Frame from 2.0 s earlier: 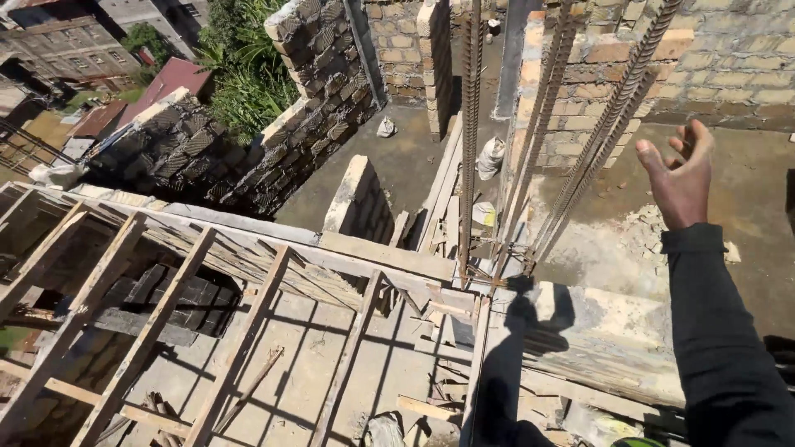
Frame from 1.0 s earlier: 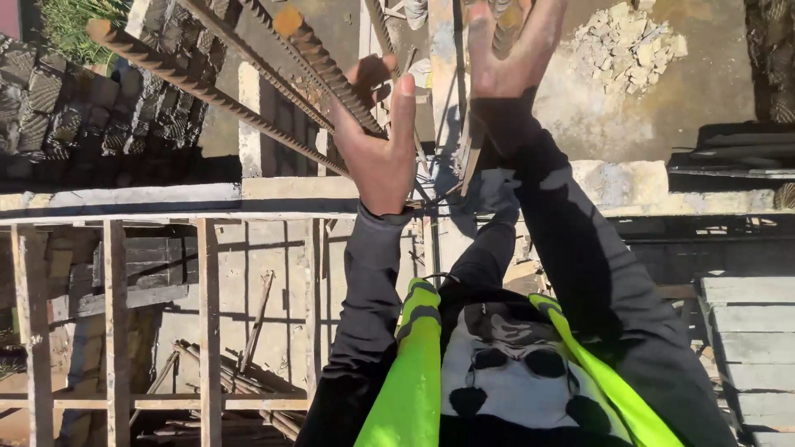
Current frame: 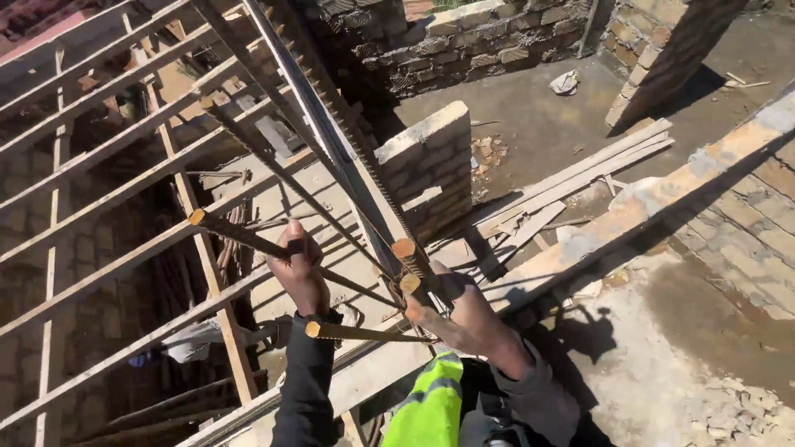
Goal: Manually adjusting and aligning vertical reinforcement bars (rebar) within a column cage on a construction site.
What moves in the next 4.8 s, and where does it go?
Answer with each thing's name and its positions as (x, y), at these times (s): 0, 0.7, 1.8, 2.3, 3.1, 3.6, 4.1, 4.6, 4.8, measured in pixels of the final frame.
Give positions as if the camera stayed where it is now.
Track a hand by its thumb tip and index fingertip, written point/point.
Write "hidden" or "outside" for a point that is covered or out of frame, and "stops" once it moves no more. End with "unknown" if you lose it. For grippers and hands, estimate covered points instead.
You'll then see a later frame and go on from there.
ribbed steel rebar rod: (420, 276) (388, 207) (365, 199) (361, 189) (374, 192) (375, 198) (379, 216) (369, 227) (368, 233)
ribbed steel rebar rod: hidden hidden (360, 72) (358, 64) (336, 109) (330, 108) (323, 108) (325, 127) (325, 109)
left hand: (294, 222)/(310, 252) (280, 168)/(287, 197) (327, 182)/(352, 198) (308, 186)/(347, 192) (322, 190)/(358, 195) (335, 191)/(358, 200) (337, 198)/(355, 213) (331, 205)/(332, 230) (333, 207)/(334, 228)
right hand: (409, 318)/(410, 286) (414, 252)/(402, 253) (390, 229)/(363, 262) (369, 55)/(363, 65) (309, 108)/(304, 130) (304, 108)/(299, 130) (295, 110)/(292, 134) (299, 135)/(300, 163) (297, 113)/(296, 137)

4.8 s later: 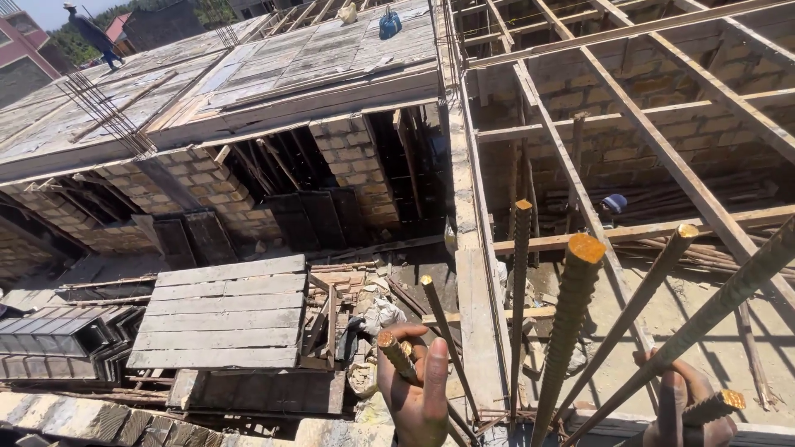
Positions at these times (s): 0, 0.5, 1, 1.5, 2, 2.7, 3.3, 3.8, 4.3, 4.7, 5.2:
ribbed steel rebar rod: (402, 365) (405, 366) (404, 378) (416, 388) stops
ribbed steel rebar rod: (696, 415) (693, 412) (688, 422) (697, 437) (697, 436) (701, 433) (699, 436) (692, 432) (695, 431) (697, 431) (691, 435)
left hand: (440, 343)/(431, 338) (435, 341)/(429, 339) (430, 347)/(423, 351) (435, 355)/(429, 363) stops
right hand: (678, 365)/(653, 354) (678, 368)/(656, 351) (677, 382)/(662, 365) (687, 392)/(665, 365) (679, 393)/(667, 367) (681, 383)/(663, 368) (678, 389)/(659, 368) (672, 389)/(663, 367) stops

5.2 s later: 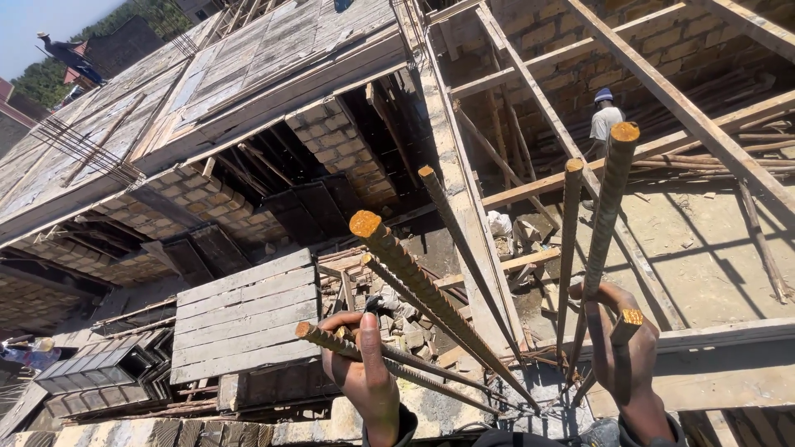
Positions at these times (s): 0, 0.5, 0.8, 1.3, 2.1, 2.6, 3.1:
ribbed steel rebar rod: (616, 340) (615, 337) (609, 340) (622, 335) (611, 346) (639, 339) (616, 355)
left hand: (366, 317)/(366, 322) (368, 317)/(365, 320) (363, 315)/(361, 323) (373, 316)/(371, 318) (366, 331)/(366, 327) (368, 334)/(364, 330) (374, 315)/(372, 320)
right hand: (594, 305)/(589, 285) (592, 301)/(587, 285) (591, 307)/(589, 285) (600, 299)/(601, 282) (637, 284)/(614, 283) (665, 296)/(643, 281) (644, 295)/(622, 290)

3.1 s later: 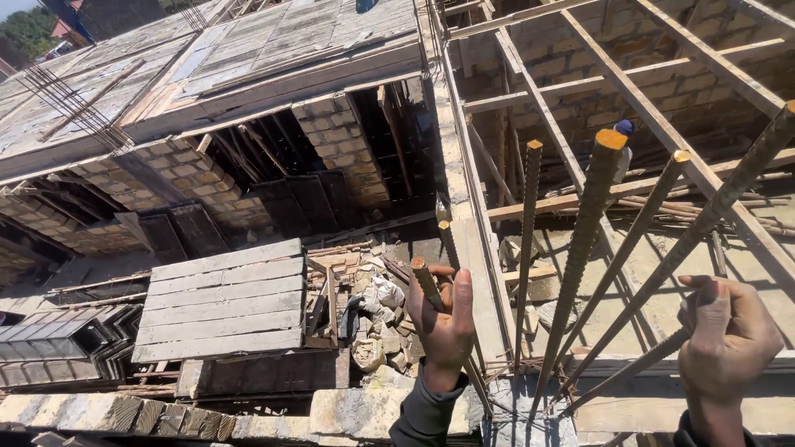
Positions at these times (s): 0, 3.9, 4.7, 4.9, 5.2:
ribbed steel rebar rod: (435, 296) (437, 300) (449, 300) (452, 306) (446, 307)
ribbed steel rebar rod: (683, 338) hidden (703, 331) (721, 347) (715, 340)
left hand: (465, 274)/(457, 281) (465, 283)/(450, 276) (475, 283)/(454, 275) stops

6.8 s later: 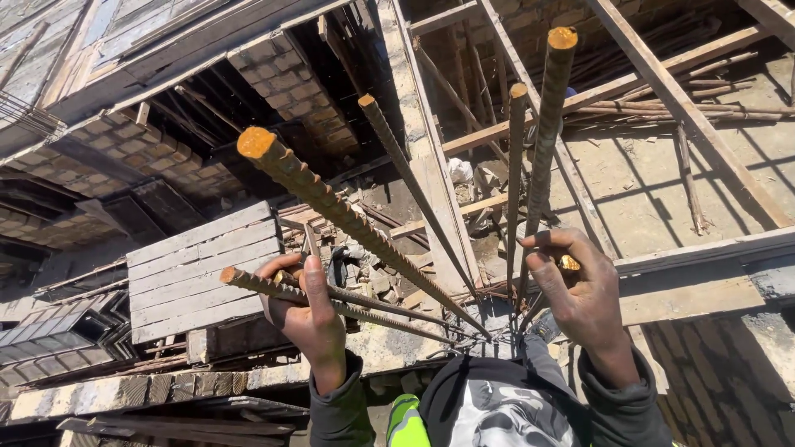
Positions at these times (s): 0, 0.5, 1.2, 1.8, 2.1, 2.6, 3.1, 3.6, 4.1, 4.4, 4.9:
right hand: (533, 260)/(532, 245) (535, 257)/(534, 243) (532, 260)/(531, 243) (538, 247)/(536, 237) (536, 244)/(535, 234) (537, 241)/(535, 234) (538, 248)/(536, 239) stops

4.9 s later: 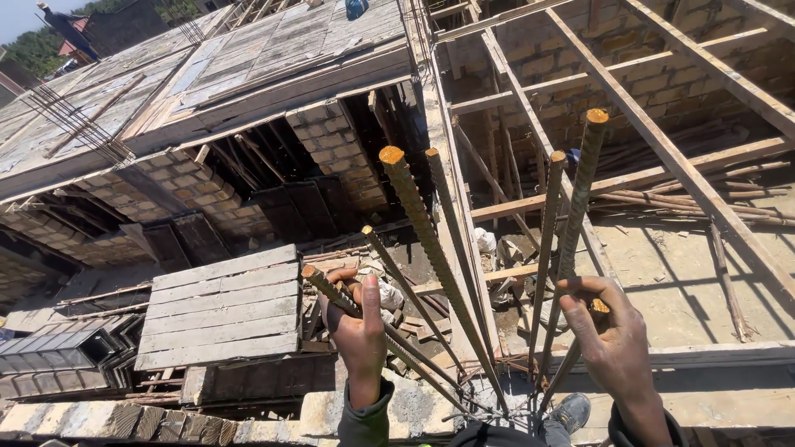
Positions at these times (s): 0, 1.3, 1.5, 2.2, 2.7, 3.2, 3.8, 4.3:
left hand: (370, 278)/(359, 277) (365, 281)/(355, 280) (366, 283)/(355, 280) (366, 283)/(355, 281) (364, 283)/(352, 279) (362, 281)/(352, 279) (357, 294)/(357, 263) (301, 320)/(359, 298)

